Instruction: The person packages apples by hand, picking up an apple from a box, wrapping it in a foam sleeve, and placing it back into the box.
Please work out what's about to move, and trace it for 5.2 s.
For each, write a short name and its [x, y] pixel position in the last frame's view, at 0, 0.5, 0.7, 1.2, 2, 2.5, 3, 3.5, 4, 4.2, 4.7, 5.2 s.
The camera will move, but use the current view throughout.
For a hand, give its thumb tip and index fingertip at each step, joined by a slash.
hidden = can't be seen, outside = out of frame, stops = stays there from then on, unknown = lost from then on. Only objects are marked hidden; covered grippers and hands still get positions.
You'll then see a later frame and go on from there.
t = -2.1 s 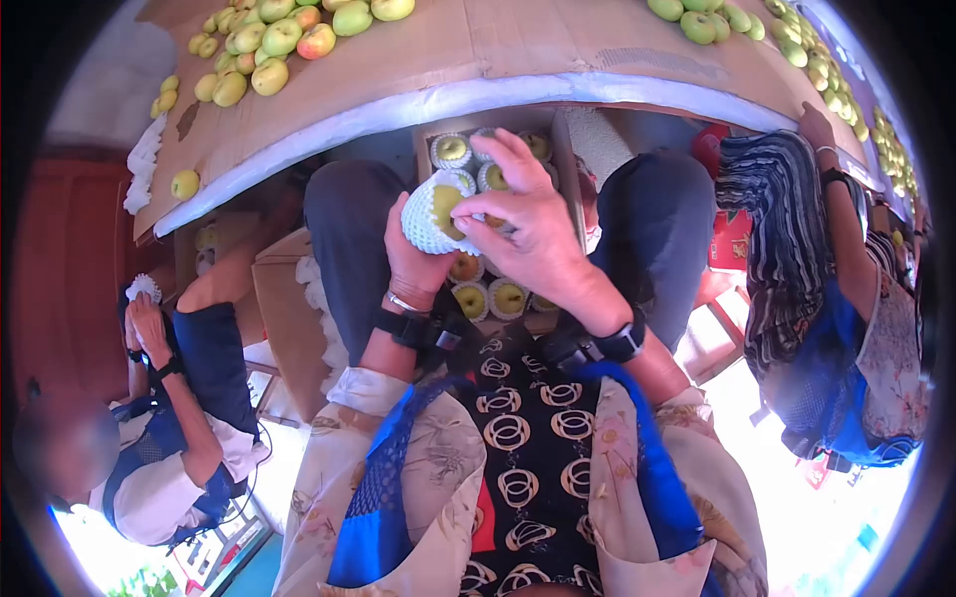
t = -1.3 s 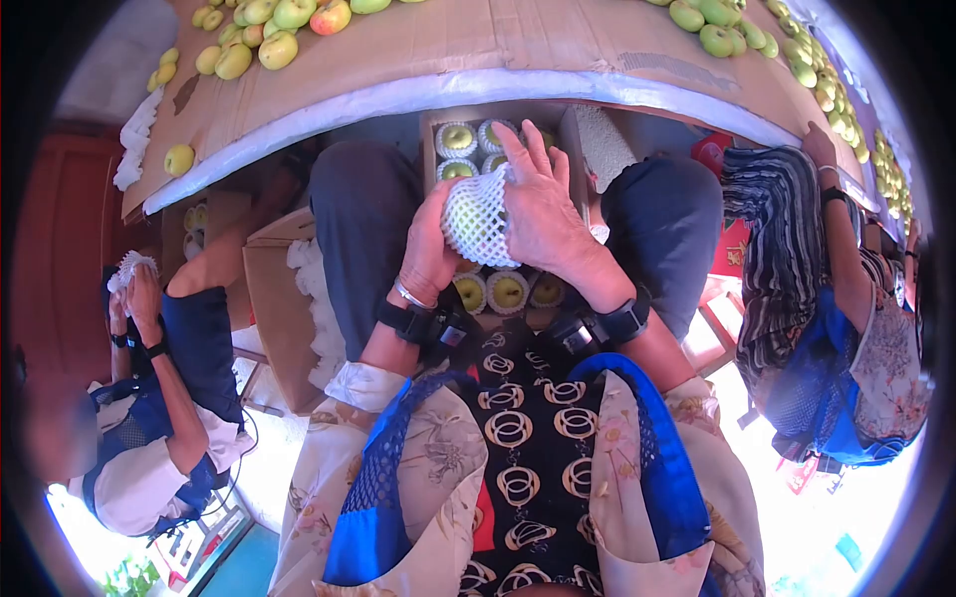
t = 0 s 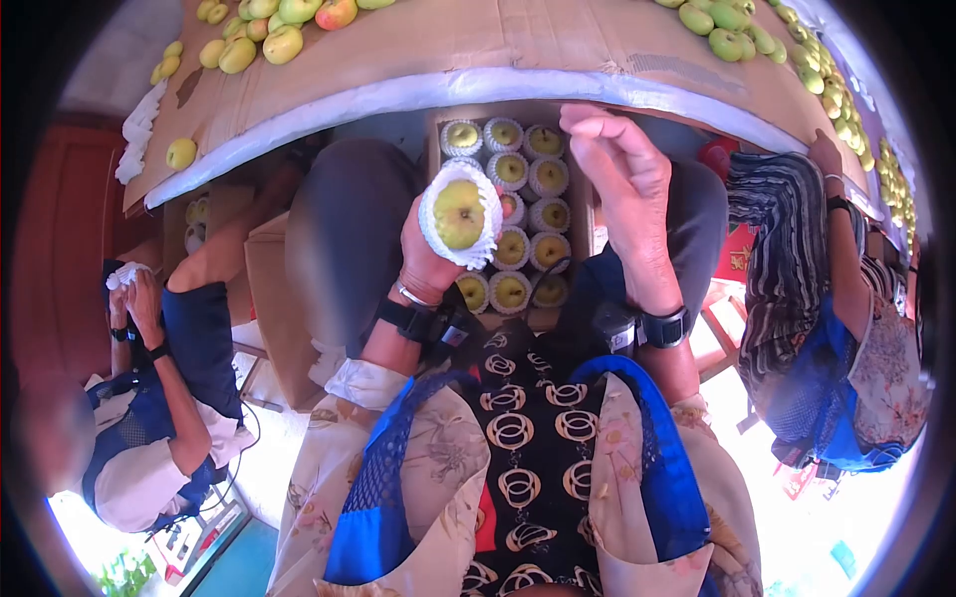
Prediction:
yellow-green apple: [459, 213] [483, 208] [477, 207] [474, 213] [480, 199] [483, 207] [507, 203] [517, 209] [527, 224] [524, 228] [512, 228] [483, 210]
white foam net sleeve: [459, 215] [477, 213] [471, 212] [468, 213] [480, 201] [479, 207] [504, 202] [512, 208] [527, 221] [524, 226] [510, 228] [484, 210]
left hand: [420, 186]/[474, 170] [431, 182]/[473, 169] [427, 182]/[474, 169] [422, 182]/[463, 173] [434, 175]/[478, 160] [457, 185]/[476, 174] [501, 201]/[486, 174] [462, 169]/[507, 167] [502, 185]/[519, 185] [505, 191]/[522, 191] [469, 186]/[515, 168] [448, 172]/[506, 169]
right hand: [568, 153]/[574, 117] [488, 235]/[494, 169] [484, 246]/[484, 170] [482, 215]/[487, 167] [507, 190]/[500, 160] [505, 204]/[494, 152] [543, 185]/[532, 168] [537, 180]/[526, 165] [529, 177]/[521, 173] [521, 184]/[516, 162] [518, 171]/[494, 173] [519, 183]/[502, 162]

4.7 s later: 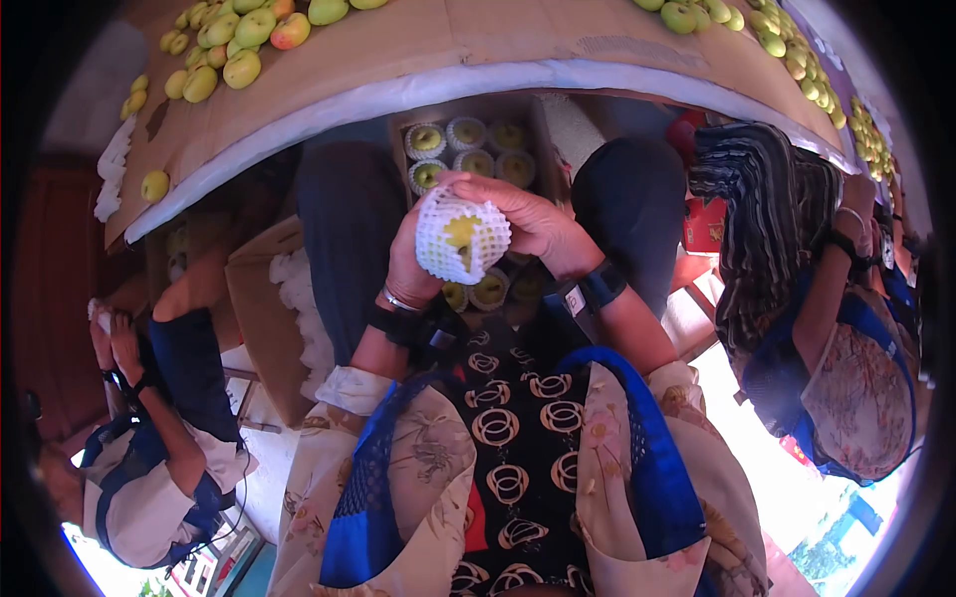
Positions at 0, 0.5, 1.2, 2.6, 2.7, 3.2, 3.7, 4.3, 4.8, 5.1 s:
yellow-green apple: [462, 236] [435, 222] [429, 219] [430, 213] [428, 214] [426, 206] [447, 207] [438, 207] [440, 217] [443, 209]
white foam net sleeve: [460, 236] [435, 222] [433, 217] [437, 208] [435, 209] [420, 208] [442, 210] [434, 210] [430, 221] [434, 210]
left hand: [419, 201]/[461, 179] [400, 190]/[452, 182] [397, 191]/[435, 181] [393, 192]/[412, 188] [393, 191]/[409, 191] [369, 186]/[426, 176] [396, 187]/[433, 172] [397, 191]/[434, 172] [433, 210]/[422, 186] [410, 200]/[419, 185]
right hand: [461, 183]/[440, 187] [463, 193]/[447, 175] [468, 229]/[467, 197] [444, 226]/[454, 210] [442, 225]/[455, 211] [433, 269]/[433, 256] [427, 241]/[460, 159] [426, 251]/[460, 157] [418, 240]/[433, 181] [417, 241]/[446, 156]

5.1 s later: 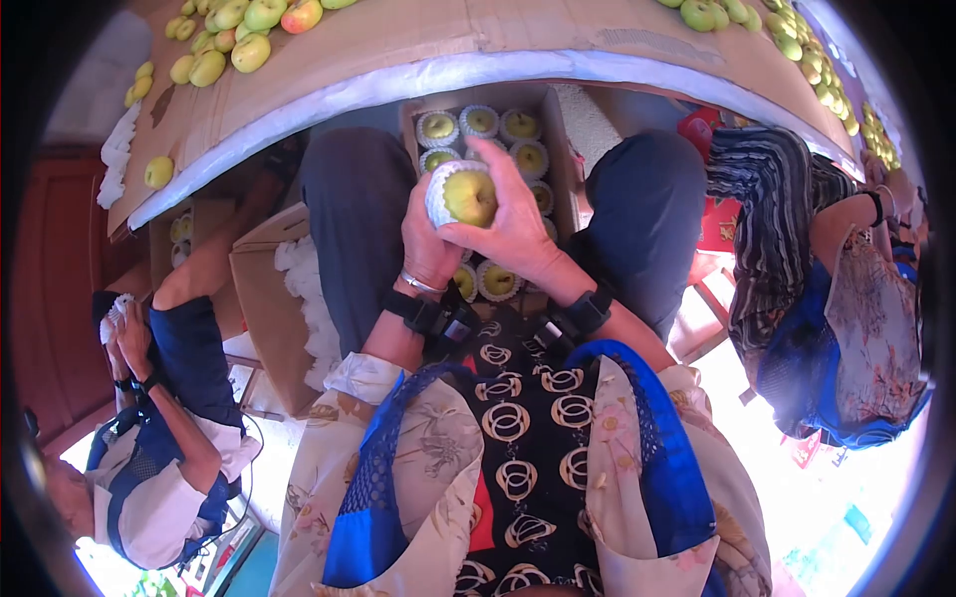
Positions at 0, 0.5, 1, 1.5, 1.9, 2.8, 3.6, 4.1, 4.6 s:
yellow-green apple: [468, 197] [475, 195] [467, 221] [469, 225] [488, 194] [490, 228] [524, 224] [531, 267] [537, 284]
white foam net sleeve: [459, 197] [467, 196] [467, 226] [467, 227] [488, 198] [489, 230] [524, 225] [530, 268] [536, 287]
left hand: [432, 187]/[441, 171] [419, 172]/[450, 163] [446, 186]/[469, 184] [445, 193]/[479, 191] [455, 163]/[492, 159] [494, 215]/[504, 197] [523, 220]/[509, 193] [546, 264]/[538, 253] [554, 272]/[551, 273]
right hand: [443, 228]/[474, 143] [454, 230]/[483, 141] [457, 253]/[452, 174] [460, 273]/[472, 172] [468, 245]/[482, 163] [542, 222]/[540, 188] [541, 221]/[534, 196] [603, 203]/[605, 170] [615, 187]/[606, 160]

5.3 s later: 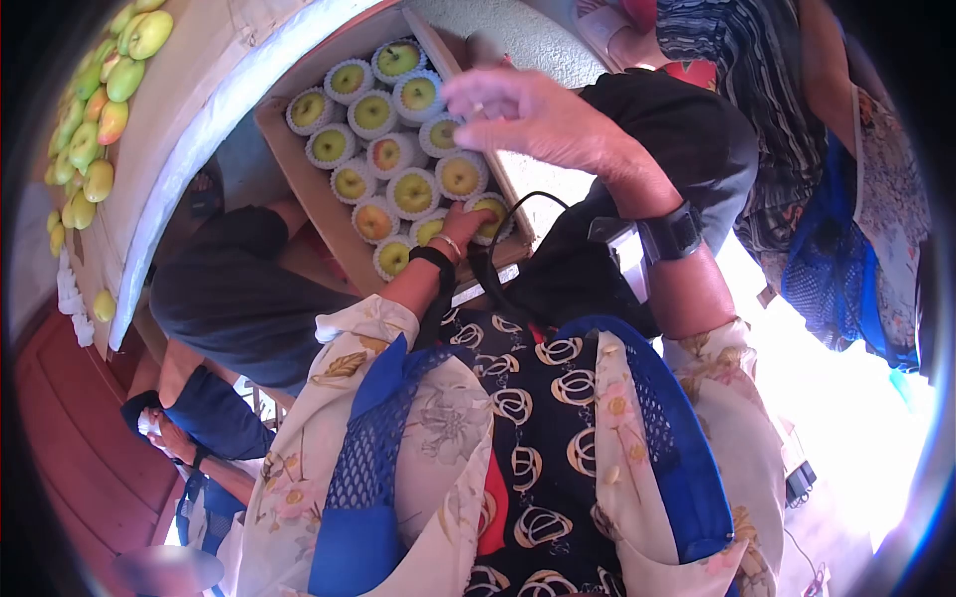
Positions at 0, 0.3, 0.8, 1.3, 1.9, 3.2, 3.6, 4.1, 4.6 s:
left hand: [492, 215]/[479, 198] [463, 196]/[482, 206] [451, 199]/[473, 205] [456, 202]/[477, 204] [417, 217]/[426, 224] [136, 377]/[140, 352] [327, 355]/[335, 356] [304, 306]/[307, 309] [271, 311]/[269, 311]
right hand: [462, 144]/[450, 104] [486, 214]/[475, 212] [469, 224]/[462, 223] [469, 236]/[465, 228] [463, 233]/[463, 228] [347, 78]/[310, 71] outside outside outside/[269, 11]

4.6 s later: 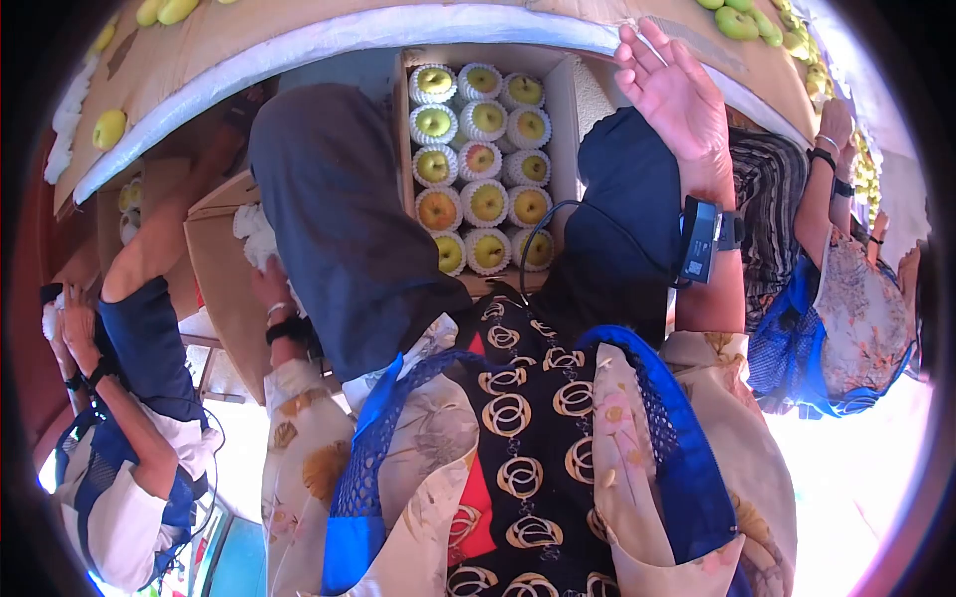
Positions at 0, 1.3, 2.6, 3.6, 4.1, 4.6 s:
white foam net sleeve: [260, 246] [473, 65] [550, 103] [539, 67] [543, 90] [245, 96]
left hand: [272, 256]/[266, 256] [427, 29]/[464, 26] [524, 91]/[543, 75] [467, 42]/[516, 26] [499, 57]/[536, 50] [266, 128]/[258, 106]
right hand: [687, 52]/[638, 27] [498, 64]/[496, 47] [556, 62]/[537, 23] [603, 36]/[573, 14] [537, 57]/[504, 54] [633, 7]/outside

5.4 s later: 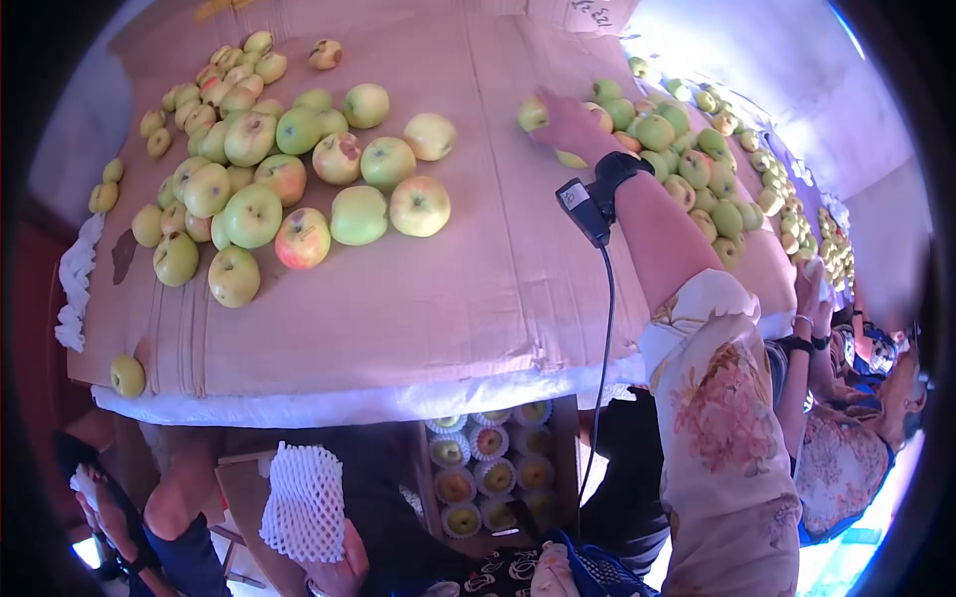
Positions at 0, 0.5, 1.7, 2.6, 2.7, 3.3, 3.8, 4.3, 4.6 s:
white foam net sleeve: [305, 503] [323, 508] [534, 540] [538, 566] [531, 563] [585, 499] [570, 493] [560, 476] [541, 483]
yellow-green apple with brown blemish: [536, 115] [616, 273] [605, 511] [572, 539] [565, 536] [583, 514] [572, 485] [562, 467] [549, 478]
left hand: [334, 531]/[313, 504] [364, 531]/[347, 508] [518, 555]/[532, 519] [517, 578]/[527, 527] [521, 577]/[523, 526] [559, 530]/[543, 500] [559, 519]/[554, 513] [562, 523]/[552, 512] [558, 513]/[517, 479]
right hand: [534, 136]/[544, 96] [680, 250]/[579, 252] [617, 542]/[621, 495] [599, 560]/[570, 528] [588, 563]/[562, 522] [584, 543]/[620, 493] [574, 522]/[603, 457] [566, 494]/[600, 444] [548, 501]/[579, 453]

